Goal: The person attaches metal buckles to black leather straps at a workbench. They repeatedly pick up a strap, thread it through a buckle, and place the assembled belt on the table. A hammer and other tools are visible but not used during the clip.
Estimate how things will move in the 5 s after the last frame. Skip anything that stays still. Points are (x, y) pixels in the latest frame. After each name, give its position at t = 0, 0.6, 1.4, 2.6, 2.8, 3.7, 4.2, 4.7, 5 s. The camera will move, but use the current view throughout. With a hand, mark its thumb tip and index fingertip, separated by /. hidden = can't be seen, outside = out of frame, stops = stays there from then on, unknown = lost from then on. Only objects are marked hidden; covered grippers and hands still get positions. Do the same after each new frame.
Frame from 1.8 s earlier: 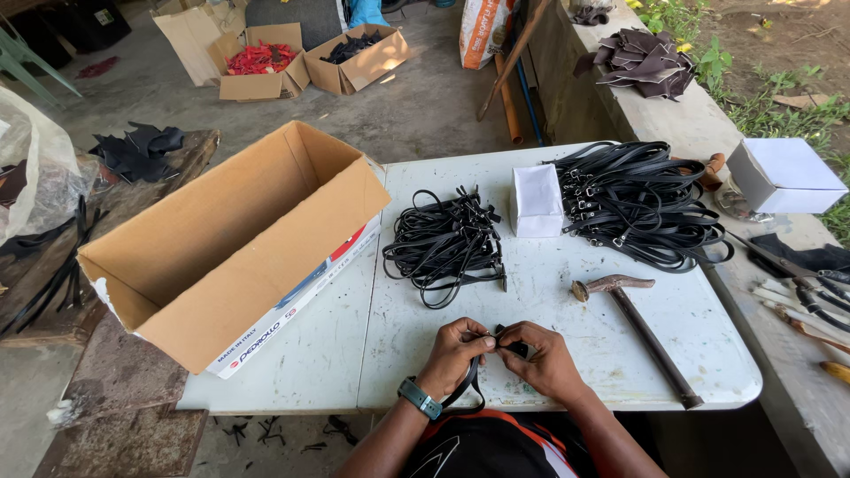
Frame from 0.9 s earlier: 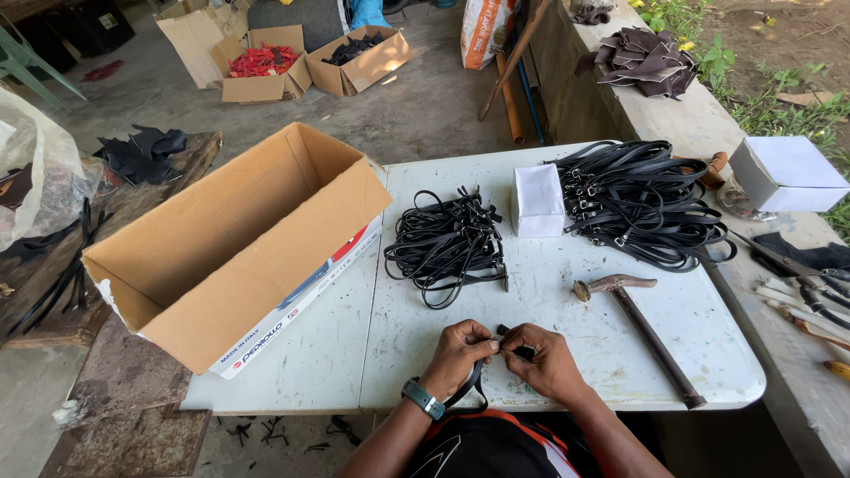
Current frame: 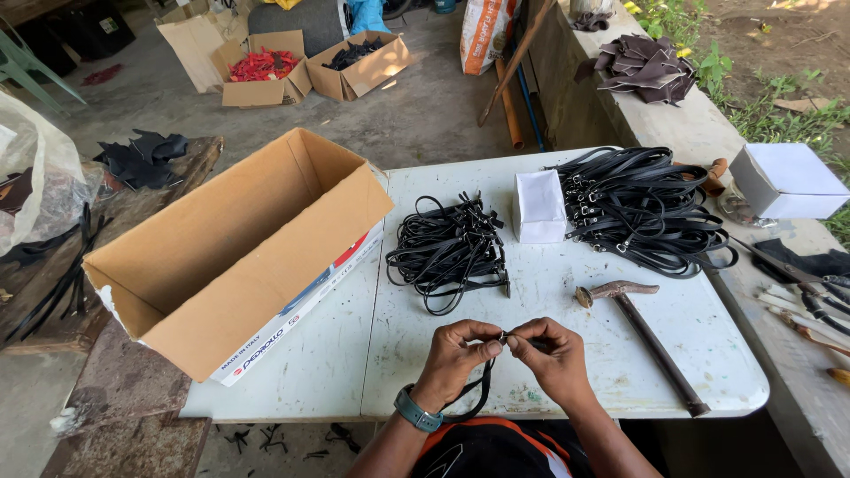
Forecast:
black leather loop strap with metal clasp: (483, 384) (487, 385) (485, 390) (483, 390) (485, 391) (488, 388) (504, 357) (498, 362) (497, 361)
right hand: (511, 342)/(515, 340) (511, 356)/(522, 346) (513, 361)/(525, 358) (519, 363)/(514, 354) (519, 363)/(514, 355) (510, 354)/(518, 351) (513, 345)/(526, 334) (510, 342)/(519, 330) (510, 341)/(519, 330)

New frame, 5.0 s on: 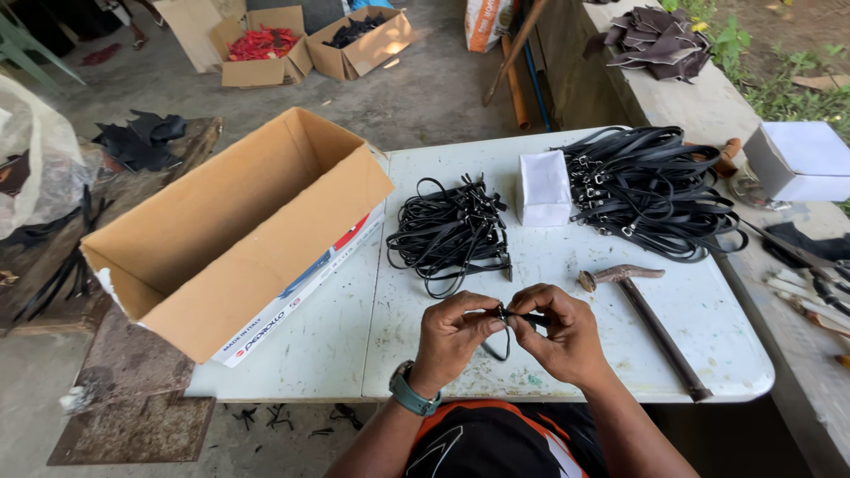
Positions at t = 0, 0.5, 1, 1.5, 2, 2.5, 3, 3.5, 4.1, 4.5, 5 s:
black leather loop strap with metal clasp: (498, 345) (492, 369) (506, 346) (505, 343) (504, 369) (500, 325) (498, 372) (502, 323) (497, 299) (508, 296) (506, 323)
left hand: (498, 324)/(498, 307) (500, 335)/(505, 321) (505, 317)/(503, 304) (509, 324)/(507, 308) (506, 335)/(509, 319) (509, 329)/(504, 312) (505, 336)/(510, 320) (501, 318)/(500, 298) (497, 329)/(499, 311) (504, 332)/(506, 317) (506, 332)/(506, 316)
right hand: (512, 325)/(521, 314) (515, 335)/(527, 332) (516, 319)/(529, 314) (518, 317)/(529, 307) (517, 336)/(526, 334) (515, 322)/(516, 313) (517, 336)/(520, 333) (514, 325)/(517, 306) (515, 317)/(512, 317) (513, 319)/(517, 321) (515, 330)/(520, 325)

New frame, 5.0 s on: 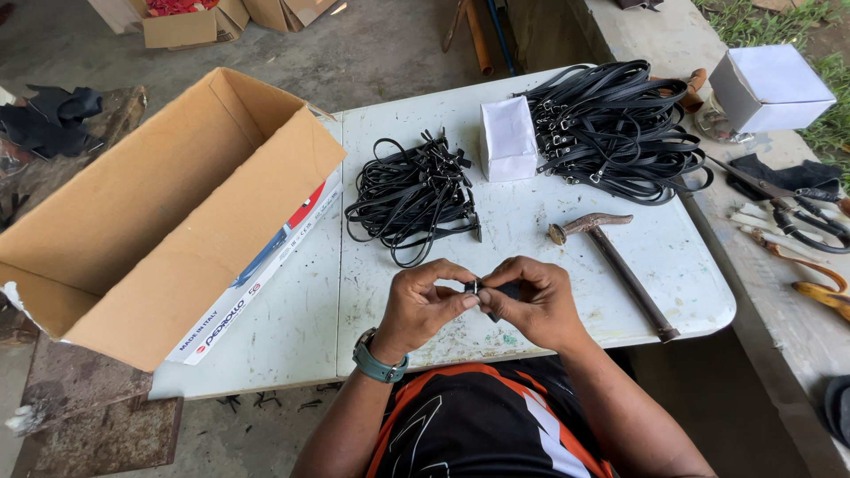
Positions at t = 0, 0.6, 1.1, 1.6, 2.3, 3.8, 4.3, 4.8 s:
black leather loop strap with metal clasp: (471, 288) (468, 292) (469, 289) (476, 299) (410, 191) hidden hidden hidden
small black leather tab: (494, 289) (473, 285) (467, 281) (471, 276) (430, 149) hidden hidden hidden
black leather loop strap with metal clasp: hidden hidden hidden hidden hidden (625, 173) (469, 271) (461, 280)
left hand: (473, 297)/(471, 280) (472, 296)/(470, 276) (472, 293)/(471, 271) (473, 292)/(470, 269) (437, 175)/(420, 142) (390, 261)/(377, 248) (468, 238)/(485, 229) (469, 287)/(473, 278)
right hand: (482, 294)/(486, 288) (492, 296)/(490, 278) (490, 290)/(485, 255) (487, 286)/(484, 256) (514, 297)/(508, 285) (605, 178)/(610, 174) (475, 324)/(476, 319) (479, 260)/(480, 261)

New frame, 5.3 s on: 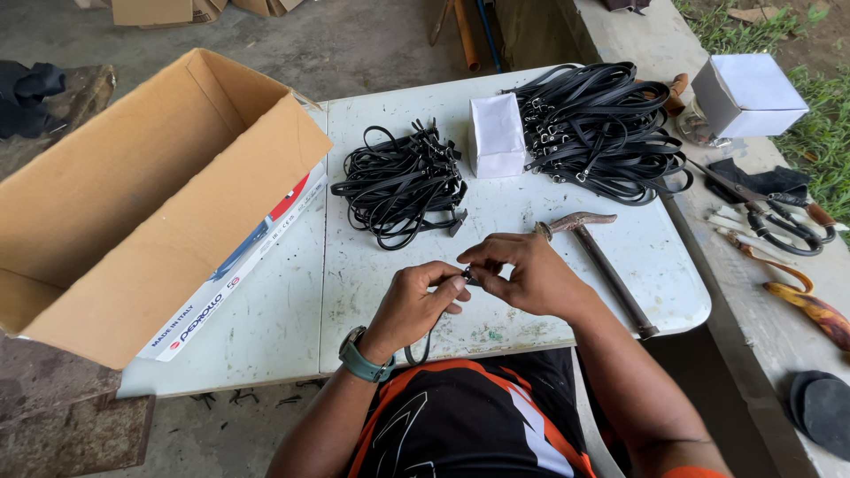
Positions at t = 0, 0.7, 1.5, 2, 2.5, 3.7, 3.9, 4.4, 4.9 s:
black leather loop strap with metal clasp: (426, 332) (441, 312) (442, 290) (442, 312) (443, 312) (449, 329) (454, 318) (454, 315) (460, 339)
small black leather tab: (473, 281) (473, 281) (498, 254) (503, 259) (497, 251) (490, 284) (489, 282) (485, 286) (489, 290)
left hand: (463, 279)/(468, 280) (445, 277)/(451, 280) (440, 257)/(437, 232) (445, 270)/(444, 247) (437, 254)/(441, 253) (465, 295)/(461, 282) (468, 293)/(466, 280) (463, 288)/(459, 280) (461, 309)/(458, 306)
right hand: (475, 277)/(468, 262) (477, 266)/(470, 256) (496, 263)/(505, 254) (492, 269)/(506, 253) (504, 254)/(500, 252) (480, 293)/(490, 293) (484, 290)/(499, 294) (471, 296)/(476, 287) (486, 330)/(487, 324)

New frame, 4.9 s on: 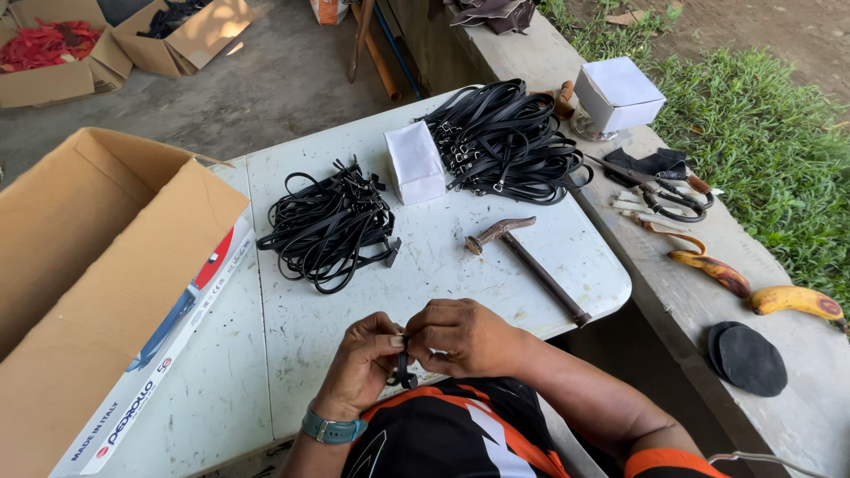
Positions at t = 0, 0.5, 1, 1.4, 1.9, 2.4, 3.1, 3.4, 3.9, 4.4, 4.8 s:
black leather loop strap with metal clasp: (402, 368) (405, 370) (401, 352) (421, 353) (393, 335) (413, 346) (402, 337) (402, 331) (401, 330) (404, 333) (378, 361)
small black leather tab: (415, 315) (419, 318) (424, 321) (422, 318) (413, 324) (421, 323) (414, 326) (406, 324) (405, 324) (403, 328) (384, 320)
left hand: (398, 337)/(395, 335) (401, 337)/(397, 337) (400, 325)/(397, 312) (404, 330)/(401, 312) (403, 343)/(399, 328) (404, 343)/(395, 324) (408, 344)/(396, 324) (411, 337)/(395, 317) (408, 335)/(397, 314) (406, 336)/(401, 317) (392, 328)/(384, 312)
right hand: (419, 354)/(417, 349) (422, 357)/(425, 350) (412, 324)/(425, 326) (413, 326)/(427, 322) (411, 336)/(427, 331) (420, 339)/(423, 322) (443, 329)/(433, 291) (421, 324)/(427, 295) (421, 326)/(427, 292) (431, 331)/(425, 299) (433, 325)/(427, 308)

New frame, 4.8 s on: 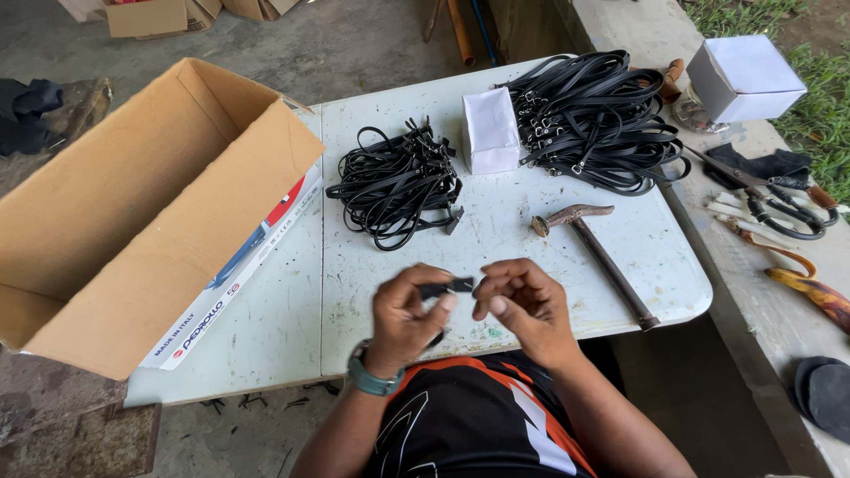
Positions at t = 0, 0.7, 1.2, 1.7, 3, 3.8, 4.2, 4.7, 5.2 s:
black leather loop strap with metal clasp: (436, 325) (396, 188) hidden hidden hidden hidden hidden hidden hidden
small black leather tab: (446, 287) (422, 153) hidden hidden hidden hidden hidden hidden hidden
long open Pedrollo cardboard box: (149, 216) (149, 216) (149, 216) (56, 237) (128, 258) (142, 250) (143, 255) (239, 277) (193, 233)
handful of black leather tabs: hidden hidden hidden hidden (248, 187) (260, 152) (265, 146) (543, 249) (556, 245)
left hand: (453, 295)/(448, 278) (426, 176)/(425, 152) (469, 265)/(465, 247) (235, 213)/(193, 181) (276, 319)/(275, 297) (272, 318)/(272, 293) (275, 305)/(266, 295) (276, 287)/(258, 276) (428, 276)/(419, 261)
right hand: (494, 299)/(490, 281) (495, 297)/(493, 289) (594, 242)/(581, 227) (538, 244)/(535, 226) (250, 225)/(259, 172) (258, 154)/(251, 134) (270, 141)/(266, 117) (539, 258)/(523, 244) (592, 251)/(576, 211)

